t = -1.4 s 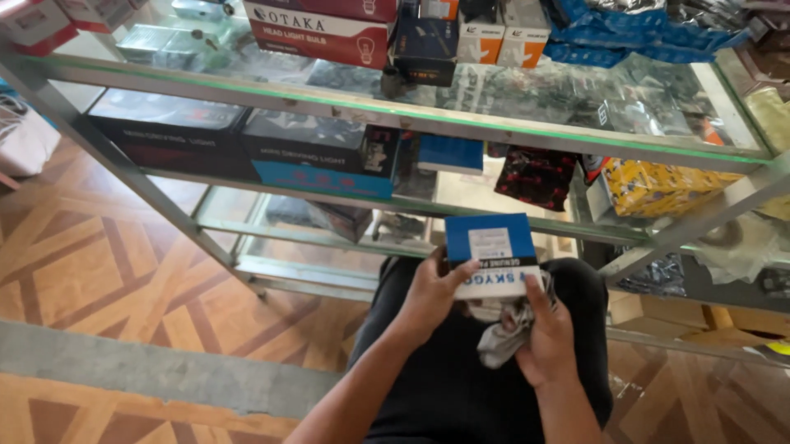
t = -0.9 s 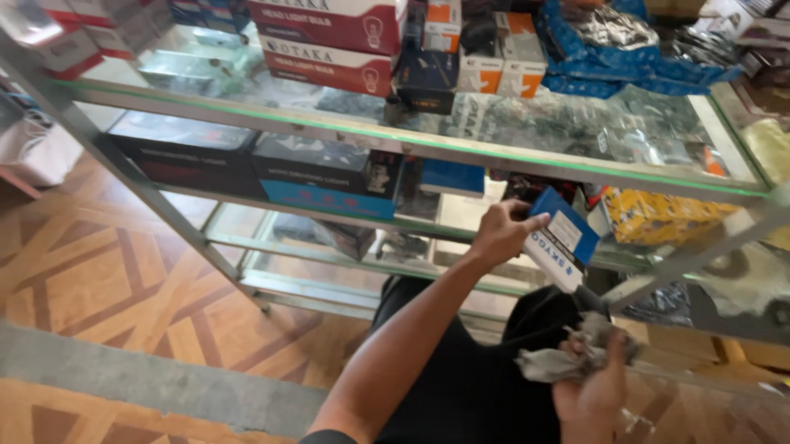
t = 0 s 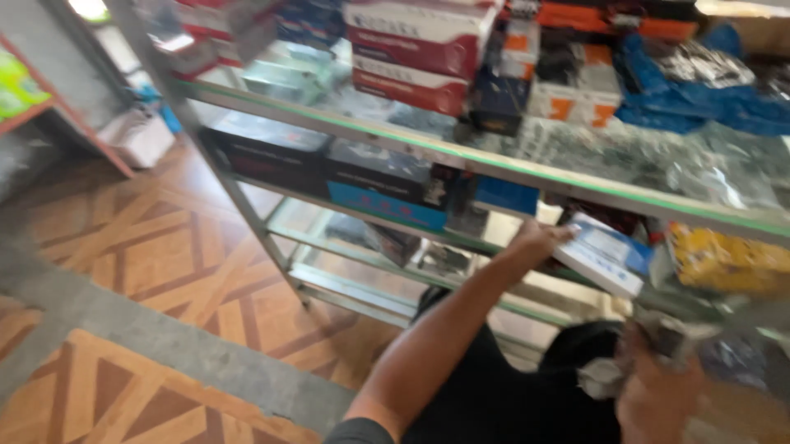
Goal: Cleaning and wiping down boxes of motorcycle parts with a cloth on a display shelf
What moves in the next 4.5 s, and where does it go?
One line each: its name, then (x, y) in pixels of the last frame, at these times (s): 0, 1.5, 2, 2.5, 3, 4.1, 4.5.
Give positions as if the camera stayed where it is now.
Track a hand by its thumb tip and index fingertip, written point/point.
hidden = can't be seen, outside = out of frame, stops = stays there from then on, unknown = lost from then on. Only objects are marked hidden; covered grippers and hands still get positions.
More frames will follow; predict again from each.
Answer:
blue and white Skygo parts box: (604, 253) (624, 238) (585, 237) stops
blue and white Skygo parts box: (506, 196) (506, 196) (532, 198) (505, 224) (491, 340) (525, 367) (495, 336)
grey wiping cloth: (642, 352) (588, 381) (549, 390) (519, 385) (452, 385) (531, 430) (477, 394)
left hand: (571, 231)/(565, 245) (602, 220)/(575, 226) (550, 205)/(499, 179) (523, 255)/(480, 208) (455, 352)/(492, 349) (487, 384)/(532, 361) (460, 366)/(505, 346)
right hand: (635, 334)/(649, 328) (593, 364)/(601, 349) (544, 373)/(550, 363) (545, 378)/(533, 348) (458, 396)/(460, 352) (540, 392)/(545, 368) (483, 404)/(486, 345)

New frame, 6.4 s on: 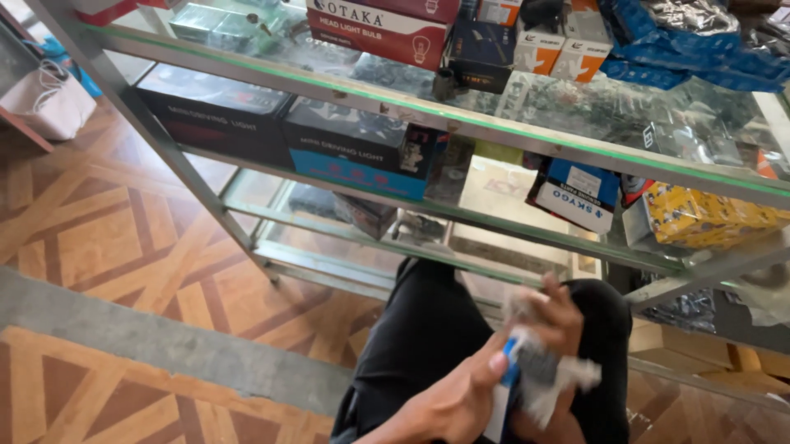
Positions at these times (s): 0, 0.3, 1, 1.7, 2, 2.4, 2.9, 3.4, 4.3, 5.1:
blue and white Skygo parts box: (507, 376) (506, 369) (491, 345) (486, 330) (481, 320) (473, 318) (518, 361) (508, 347) (479, 336) (469, 318)
grey wiping cloth: (544, 366) (554, 340) (522, 331) (518, 320) (510, 321) (502, 322) (573, 310) (562, 308) (599, 315) (460, 317)
left hand: (494, 346)/(537, 326) (474, 350)/(546, 320) (493, 357)/(519, 327) (488, 340)/(499, 306) (482, 316)/(489, 298) (466, 310)/(478, 300) (507, 354)/(511, 337) (490, 338)/(494, 324) (432, 296)/(522, 303) (428, 294)/(474, 283)
right hand: (513, 343)/(514, 315) (514, 347)/(509, 299) (498, 325)/(506, 276) (516, 327)/(518, 297) (509, 327)/(512, 307) (520, 322)/(511, 302) (588, 309)/(590, 287) (568, 325)/(561, 298) (665, 302)/(652, 266) (478, 338)/(485, 297)

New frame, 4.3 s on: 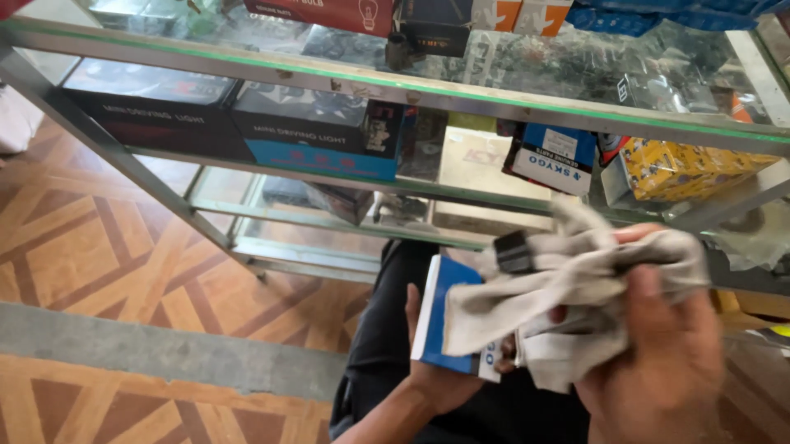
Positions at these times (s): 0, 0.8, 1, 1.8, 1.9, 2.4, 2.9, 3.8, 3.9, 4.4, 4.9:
blue and white Skygo parts box: (459, 318) (446, 299) (454, 303) (445, 314) (451, 309) (423, 317) (435, 324) (443, 343) (446, 301) (434, 294) (435, 311)
grey wiping cloth: (574, 294) (435, 303) (468, 300) (459, 303) (452, 309) (458, 307) (462, 310) (460, 291) (426, 335) (429, 348) (457, 332)
left hand: (408, 282)/(501, 281) (403, 280)/(450, 265) (407, 282)/(451, 266) (408, 295)/(456, 280) (410, 295)/(459, 280) (402, 285)/(434, 241) (414, 292)/(448, 258) (427, 302)/(464, 286) (411, 291)/(452, 264) (402, 291)/(444, 259) (393, 299)/(443, 290)
right hand: (641, 276)/(626, 236) (456, 323)/(459, 281) (488, 316)/(486, 282) (439, 351)/(438, 284) (427, 363)/(429, 296) (446, 350)/(444, 296) (456, 350)/(449, 299) (452, 332)/(450, 286) (426, 368)/(419, 334) (431, 373)/(420, 348) (450, 357)/(450, 330)

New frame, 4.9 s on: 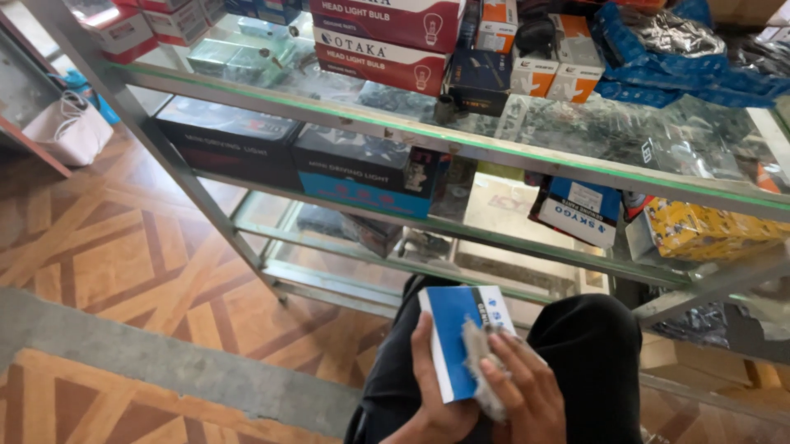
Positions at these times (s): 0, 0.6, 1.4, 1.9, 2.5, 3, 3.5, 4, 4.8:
blue and white Skygo parts box: (579, 211) (579, 211) (579, 211) (579, 211) (579, 211) (586, 206) (521, 189) (488, 171) (478, 173)
blue and white Skygo parts box: (467, 340) (435, 332) (508, 245) (486, 178) (495, 172) (491, 170) (491, 170) hidden hidden
grey wiping cloth: (484, 366) (508, 344) (529, 313) (509, 355) (511, 353) (511, 356) (513, 357) (510, 356) (504, 359)
left hand: (421, 330)/(470, 325) (398, 333)/(414, 303) (466, 273)/(470, 281) (480, 207)/(453, 191) (494, 188)/(490, 185) (575, 216)/(539, 188) (495, 183)/(484, 177) (518, 201)/(509, 181) (394, 186)/(364, 195)
right hand: (476, 391)/(478, 363) (521, 369)/(512, 334) (537, 297)/(531, 289) (521, 336)/(513, 333) (522, 340)/(516, 334) (521, 341)/(514, 335) (519, 343)/(516, 336) (517, 346)/(514, 337) (512, 345)/(509, 337)

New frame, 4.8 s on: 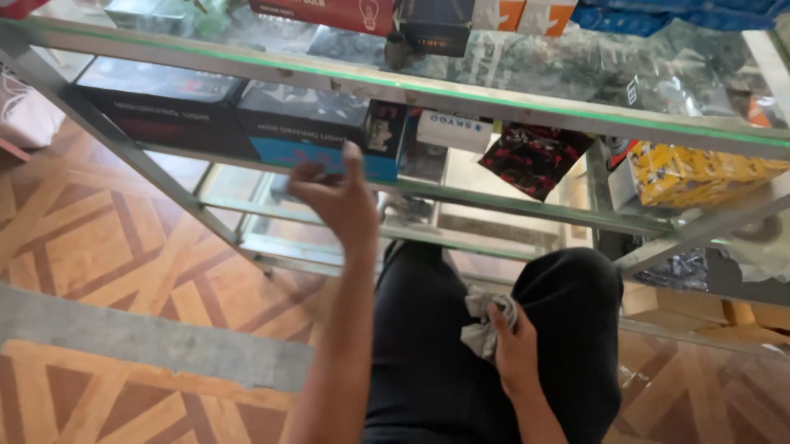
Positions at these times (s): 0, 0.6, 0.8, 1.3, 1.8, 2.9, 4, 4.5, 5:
grey wiping cloth: (488, 324) (486, 325) (484, 323) (424, 230) (364, 146) (430, 204) (461, 314) (504, 275) (458, 290)
black and white mini driving light box: (304, 117) (305, 115) (302, 118) (298, 112) (293, 114) (336, 171) (462, 314) (447, 342) (454, 334)
left hand: (354, 150)/(322, 163) (325, 122)/(316, 125) (323, 123)/(326, 133) (286, 145)/(229, 124) (286, 136)/(233, 108) (278, 208)/(285, 192) (415, 330)/(402, 277) (427, 346)/(414, 294) (421, 341)/(412, 287)
right hand: (495, 310)/(493, 301) (492, 309)/(488, 304) (490, 308)/(486, 301) (412, 240)/(423, 207) (350, 145)/(356, 97) (411, 196)/(426, 163) (417, 377)/(422, 310) (470, 309)/(471, 263) (442, 328)/(439, 274)

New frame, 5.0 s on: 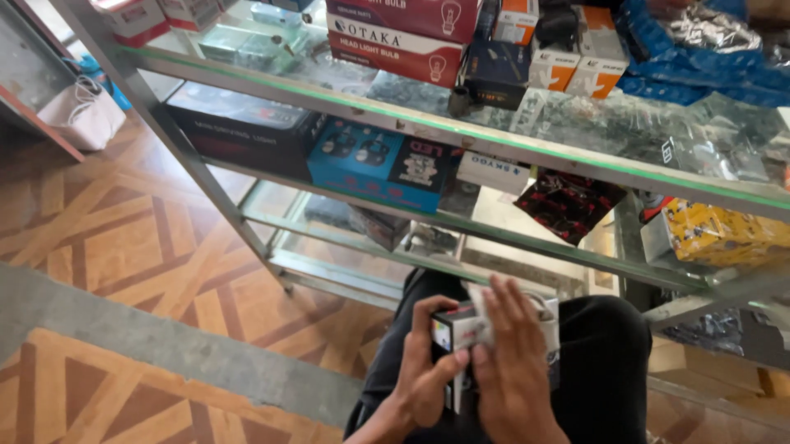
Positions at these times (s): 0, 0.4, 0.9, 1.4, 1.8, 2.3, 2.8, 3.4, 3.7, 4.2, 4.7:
grey wiping cloth: (500, 311) (511, 308) (533, 328) (493, 353) (476, 361) (506, 354) (518, 359) (490, 354) (503, 343) (531, 359) (540, 362)
black and white mini driving light box: (494, 352) (477, 351) (470, 349) (454, 341) (452, 342) (458, 343) (468, 342) (447, 351) (452, 354) (473, 359) (488, 355)
left hand: (460, 357)/(452, 306) (435, 352)/(431, 303) (403, 347)/(447, 324) (427, 354)/(419, 318) (391, 329)/(427, 308) (393, 321)/(440, 306) (409, 315)/(463, 297) (396, 326)/(446, 301) (400, 333)/(440, 319) (412, 327)/(444, 324) (428, 322)/(454, 322)
right hand: (481, 346)/(483, 294) (468, 353)/(482, 296) (515, 339)/(533, 286) (461, 395)/(457, 334) (450, 403)/(446, 342) (485, 393)/(469, 340) (498, 374)/(492, 323) (479, 367)/(497, 319) (501, 346)/(513, 309) (539, 348)/(517, 347) (551, 357)/(539, 349)

